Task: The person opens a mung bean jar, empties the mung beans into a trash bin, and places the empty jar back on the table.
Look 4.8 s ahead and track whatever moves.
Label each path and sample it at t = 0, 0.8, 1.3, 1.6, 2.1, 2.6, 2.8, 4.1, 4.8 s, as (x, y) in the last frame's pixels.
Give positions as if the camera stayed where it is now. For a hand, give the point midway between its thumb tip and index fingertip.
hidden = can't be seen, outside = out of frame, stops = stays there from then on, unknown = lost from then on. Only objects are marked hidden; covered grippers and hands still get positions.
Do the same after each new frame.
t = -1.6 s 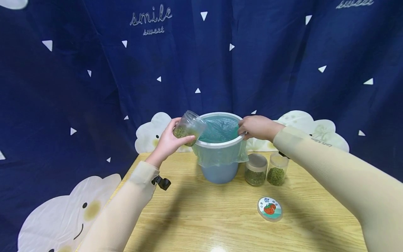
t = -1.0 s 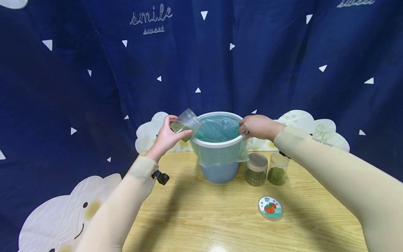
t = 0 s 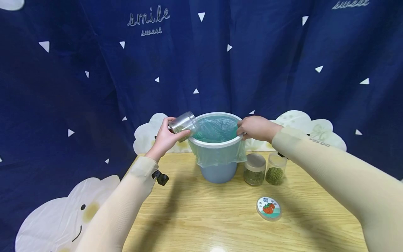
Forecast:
clear open plastic jar: (183, 125) (183, 127) (184, 126) (186, 126) (186, 127) (188, 125) (188, 125) (189, 125) (191, 126)

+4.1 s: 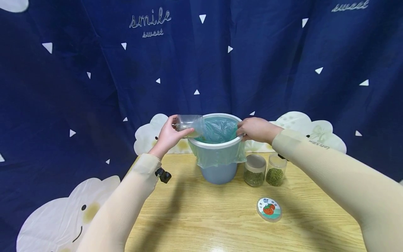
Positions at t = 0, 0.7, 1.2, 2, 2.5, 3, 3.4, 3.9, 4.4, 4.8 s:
clear open plastic jar: (190, 126) (192, 127) (192, 126) (194, 125) (194, 126) (194, 126) (195, 126) (195, 125) (197, 125) (200, 126)
left hand: (188, 122) (190, 122) (190, 120) (191, 120) (191, 120) (192, 120) (193, 119) (194, 119) (197, 118) (200, 119)

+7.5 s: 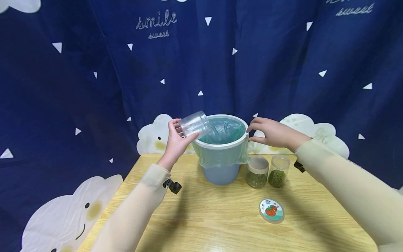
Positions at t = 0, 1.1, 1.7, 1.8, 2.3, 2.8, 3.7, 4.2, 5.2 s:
clear open plastic jar: (195, 126) (184, 145) (182, 159) (182, 161) (185, 174) (183, 181) (179, 190) stops
left hand: (191, 126) (181, 146) (180, 162) (181, 164) (186, 176) (185, 183) (181, 192) (180, 194) (174, 190)
right hand: (250, 137) (275, 155) (285, 173) (285, 176) (285, 185) (283, 192) (287, 200) stops

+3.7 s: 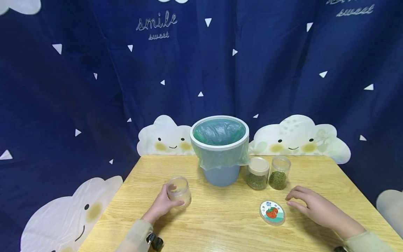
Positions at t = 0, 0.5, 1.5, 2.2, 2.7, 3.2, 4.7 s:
left hand: (181, 194) (180, 195) (174, 191) (178, 184) (188, 181) (202, 177) (224, 185)
right hand: (288, 202) (289, 203) (289, 204) (288, 201) (284, 188) (269, 178) (253, 167)

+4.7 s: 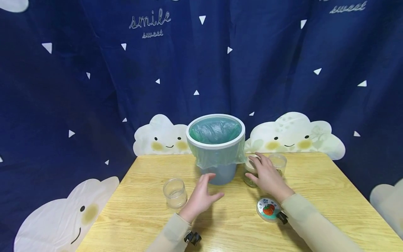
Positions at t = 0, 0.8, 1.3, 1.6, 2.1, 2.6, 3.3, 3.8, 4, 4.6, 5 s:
mung bean jar with beige lid: (253, 172) (254, 171) (253, 170) (253, 171) (253, 171) (254, 172) (260, 162) (256, 160) (253, 160) (243, 169) (237, 175)
left hand: (221, 184) (224, 188) (225, 188) (224, 188) (222, 185) (218, 180) (216, 174) (218, 169) (221, 168) (230, 171) (235, 177)
right hand: (249, 165) (248, 164) (247, 163) (247, 164) (247, 165) (250, 163) (256, 154) (252, 150) (249, 150) (238, 159) (232, 166)

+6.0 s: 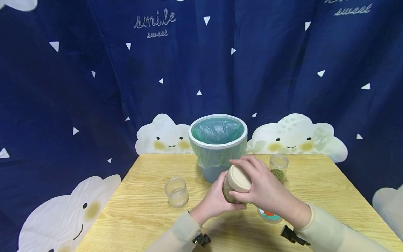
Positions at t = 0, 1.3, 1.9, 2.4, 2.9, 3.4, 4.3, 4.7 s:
mung bean jar with beige lid: (237, 185) (237, 193) (235, 197) (236, 204) (237, 198) (236, 192) (237, 198) (237, 200)
left hand: (242, 188) (240, 198) (240, 203) (239, 206) (238, 201) (236, 197) (236, 202) (238, 204)
right hand: (232, 178) (234, 182) (232, 186) (233, 194) (235, 190) (240, 181) (240, 189) (244, 194)

